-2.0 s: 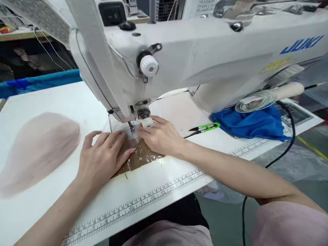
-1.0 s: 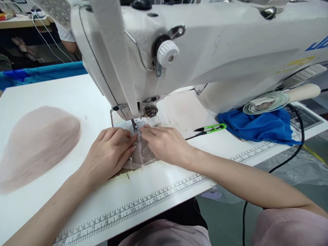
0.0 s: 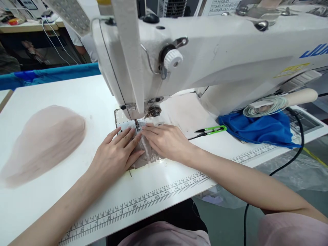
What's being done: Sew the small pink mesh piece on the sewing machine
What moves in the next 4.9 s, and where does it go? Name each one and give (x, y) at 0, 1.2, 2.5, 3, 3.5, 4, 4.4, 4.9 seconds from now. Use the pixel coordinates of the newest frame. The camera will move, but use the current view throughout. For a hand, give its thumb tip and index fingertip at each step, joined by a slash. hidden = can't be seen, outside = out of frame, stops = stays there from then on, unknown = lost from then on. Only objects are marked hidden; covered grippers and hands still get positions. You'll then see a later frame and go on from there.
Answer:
small sheer pink mesh piece: (143, 146) (141, 142) (140, 137) (138, 133) (138, 132) (137, 128) stops
left hand: (141, 151)/(140, 134) (135, 154)/(140, 141) (133, 150)/(141, 140) (134, 148)/(140, 137) (135, 151)/(137, 138) (137, 148)/(136, 134) (136, 144)/(134, 129) (128, 138)/(125, 124)
right hand: (149, 136)/(142, 133) (149, 147)/(147, 150) (147, 142)/(144, 142) (147, 141)/(142, 141) (146, 143)/(141, 141) (144, 138)/(142, 135) (143, 137)/(141, 132) (147, 134)/(145, 130)

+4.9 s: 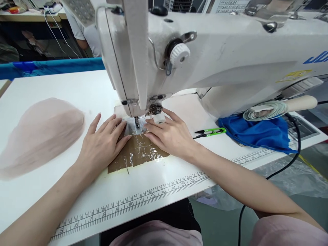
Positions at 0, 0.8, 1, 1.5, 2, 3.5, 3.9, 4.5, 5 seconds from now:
small sheer pink mesh piece: (136, 124) (143, 163) (136, 155) (130, 156) (126, 161) (129, 163) stops
left hand: (128, 135)/(125, 121) (130, 149)/(126, 153) (118, 142)/(114, 150) (127, 145)/(126, 150) (137, 147)/(134, 149) (134, 146)/(137, 145) (130, 146)/(132, 144) (129, 147)/(132, 143) (129, 148)/(130, 146)
right hand: (147, 132)/(145, 127) (140, 149)/(146, 143) (146, 148)/(147, 150) (138, 157)/(140, 152) (135, 154)/(134, 142) (141, 146)/(140, 146) (140, 147)/(135, 145) stops

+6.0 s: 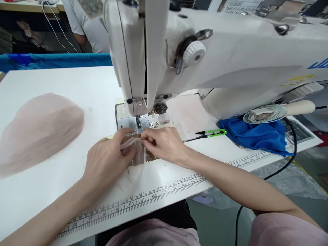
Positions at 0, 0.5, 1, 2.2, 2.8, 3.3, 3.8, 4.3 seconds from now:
small sheer pink mesh piece: (133, 159) (135, 152) (137, 148) (138, 147) (139, 147) (136, 134) (143, 147) (144, 142)
left hand: (134, 145)/(131, 132) (132, 150)/(144, 142) (135, 146)/(144, 133) (139, 141)/(144, 130) (126, 157)/(132, 158) (141, 136)/(133, 145) (141, 151)/(139, 149) (138, 151)/(145, 143)
right hand: (146, 138)/(144, 142) (148, 130)/(144, 133) (155, 136)/(144, 131) (153, 132)/(146, 129) (151, 139)/(148, 143) (150, 126)/(145, 127) (153, 139)/(152, 145) (152, 140)/(151, 146)

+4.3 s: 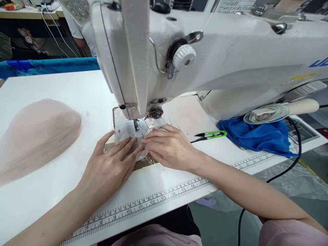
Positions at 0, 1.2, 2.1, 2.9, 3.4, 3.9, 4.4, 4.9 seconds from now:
small sheer pink mesh piece: (141, 146) (139, 138) (138, 131) (137, 128) (133, 150) (134, 143) (139, 138) (140, 139)
left hand: (135, 156)/(142, 148) (134, 151)/(141, 141) (133, 147)/(138, 136) (133, 143)/(137, 133) (127, 147)/(127, 141) (120, 141)/(134, 133) (124, 147)/(139, 134) (124, 146)/(138, 134)
right hand: (150, 144)/(148, 150) (152, 138)/(142, 139) (151, 136)/(141, 135) (151, 134)/(142, 131) (142, 145)/(138, 149) (139, 150)/(138, 146) (142, 137)/(142, 133) (143, 137)/(142, 132)

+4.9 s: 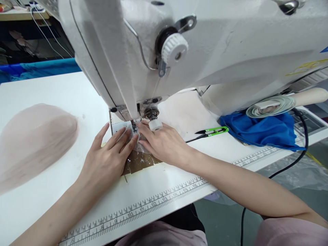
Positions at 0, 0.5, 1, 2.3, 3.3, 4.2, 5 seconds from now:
small sheer pink mesh piece: (138, 140) (138, 140) (135, 136) (135, 135) (135, 134) (134, 131) (133, 129)
left hand: (122, 149)/(136, 136) (122, 148)/(135, 135) (128, 144)/(133, 137) (127, 145)/(133, 135) (127, 144)/(133, 134) (129, 147)/(132, 136) (131, 144)/(130, 127)
right hand: (141, 138)/(140, 133) (143, 141)/(139, 133) (146, 137)/(138, 140) (143, 142)/(139, 147) (143, 141)/(142, 146) (140, 148)/(139, 143) (139, 140)/(137, 134)

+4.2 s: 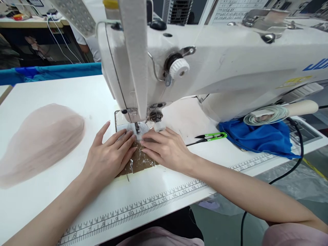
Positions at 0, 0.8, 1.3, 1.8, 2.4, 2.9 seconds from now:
small sheer pink mesh piece: (138, 133) (137, 130) (137, 132) (143, 137) (106, 198) (32, 240)
left hand: (133, 147)/(136, 137) (134, 144)/(134, 129) (134, 143)/(133, 126) (138, 150)/(142, 140) (88, 232)/(79, 231) unknown
right hand: (143, 148)/(142, 144) (142, 141)/(141, 136) (144, 140)/(143, 134) (149, 146)/(140, 150) (113, 171)/(110, 172) (25, 158)/(18, 196)

